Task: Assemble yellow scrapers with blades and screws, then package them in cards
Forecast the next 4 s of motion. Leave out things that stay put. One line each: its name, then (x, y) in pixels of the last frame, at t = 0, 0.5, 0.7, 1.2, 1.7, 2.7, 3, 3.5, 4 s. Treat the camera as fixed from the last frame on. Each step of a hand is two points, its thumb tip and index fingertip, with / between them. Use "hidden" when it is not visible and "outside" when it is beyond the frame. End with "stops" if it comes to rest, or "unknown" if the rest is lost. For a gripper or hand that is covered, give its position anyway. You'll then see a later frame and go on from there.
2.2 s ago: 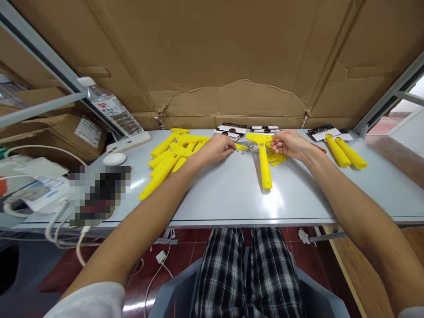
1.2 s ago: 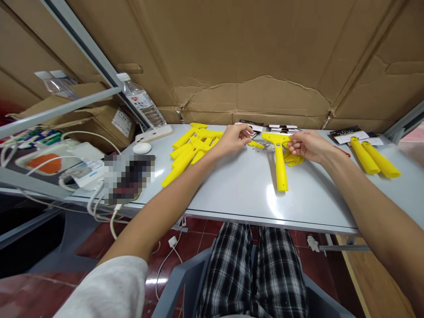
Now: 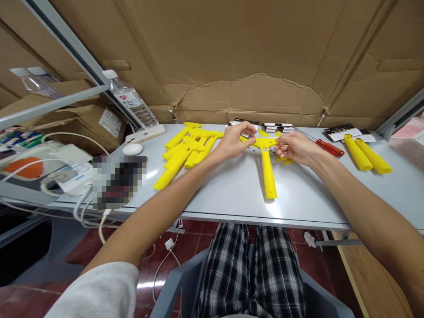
left hand: (253, 140)/(255, 134) (252, 136)/(252, 133) (258, 137)/(257, 139) (259, 139)/(254, 137) (254, 141)/(253, 137) (253, 146)/(254, 144) (253, 146)/(253, 143) (253, 143)/(252, 143) (259, 139)/(256, 141)

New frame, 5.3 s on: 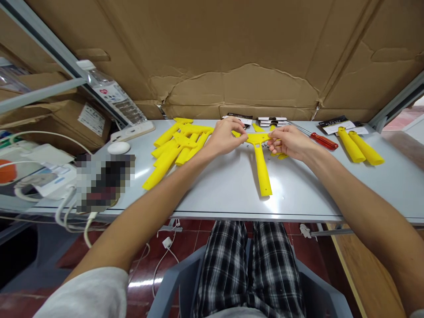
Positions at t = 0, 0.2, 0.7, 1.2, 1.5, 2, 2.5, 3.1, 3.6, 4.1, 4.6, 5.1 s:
yellow T-shaped scraper: (260, 159) (261, 159) (260, 160) (259, 158) (252, 155) (242, 146) (243, 145) (237, 146) (237, 149) stops
left hand: (244, 136)/(246, 138) (245, 137)/(245, 136) (250, 139)/(246, 127) (251, 135)/(248, 130) (263, 145)/(260, 141) (253, 143)/(253, 128) (249, 148)/(254, 139) (254, 138)/(249, 137) (255, 142)/(247, 141) (259, 145)/(248, 144) (258, 148)/(250, 145) (256, 148)/(251, 146)
right hand: (266, 137)/(269, 138) (266, 137)/(269, 138) (267, 137)/(271, 138) (265, 136)/(267, 139) (265, 137)/(266, 138) (263, 141)/(264, 140) (259, 143)/(263, 143) (270, 132)/(271, 136) (274, 147)/(267, 147) (274, 138)/(271, 140) (262, 140)/(263, 143) (263, 141)/(264, 144)

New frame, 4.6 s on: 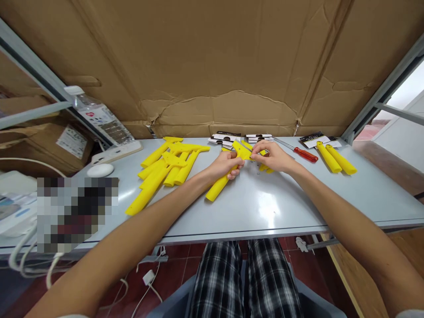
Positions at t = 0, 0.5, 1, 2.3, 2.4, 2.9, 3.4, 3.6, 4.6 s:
red-handled screwdriver: (297, 150) (297, 150) (297, 150) (307, 133) (303, 130) (293, 127) (292, 132) stops
left hand: (247, 164)/(240, 162) (245, 164)/(240, 163) (247, 164)/(241, 163) (242, 158)/(236, 157) (242, 158)/(236, 157) (238, 154)/(232, 153) stops
right hand: (251, 157)/(252, 159) (251, 157)/(253, 160) (253, 157)/(252, 159) (303, 134)/(304, 132) (299, 129)/(302, 128) (302, 130)/(306, 124) (305, 123)/(306, 124) (306, 122)/(308, 123) (302, 126)/(306, 121)

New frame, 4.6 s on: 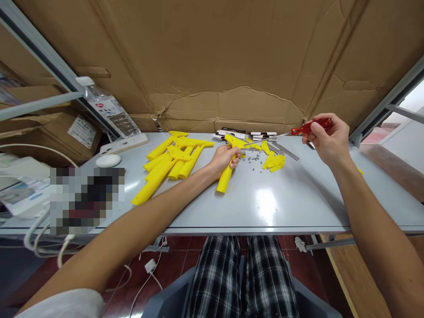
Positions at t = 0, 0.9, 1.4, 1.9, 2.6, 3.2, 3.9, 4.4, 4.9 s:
red-handled screwdriver: (296, 132) (263, 106) (275, 111) (276, 109) (276, 111) (280, 110) stops
right hand: (310, 125)/(314, 121) (270, 100)/(264, 80) (283, 105)/(281, 94) (283, 105)/(287, 90) (289, 110)/(284, 92) (288, 103)/(290, 93) (284, 96)/(290, 93) (281, 96)/(290, 94) (285, 92)/(291, 93)

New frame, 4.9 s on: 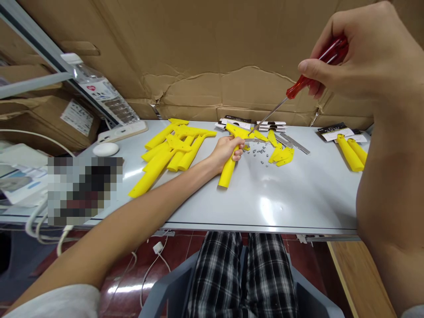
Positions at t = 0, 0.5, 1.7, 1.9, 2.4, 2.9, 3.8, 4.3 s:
right hand: (305, 69)/(313, 69) (301, 83)/(311, 78) (303, 89)/(305, 73) (310, 92)/(304, 66) (301, 96)/(303, 70) (299, 83)/(307, 75) (303, 73)/(310, 68) (302, 73)/(309, 68)

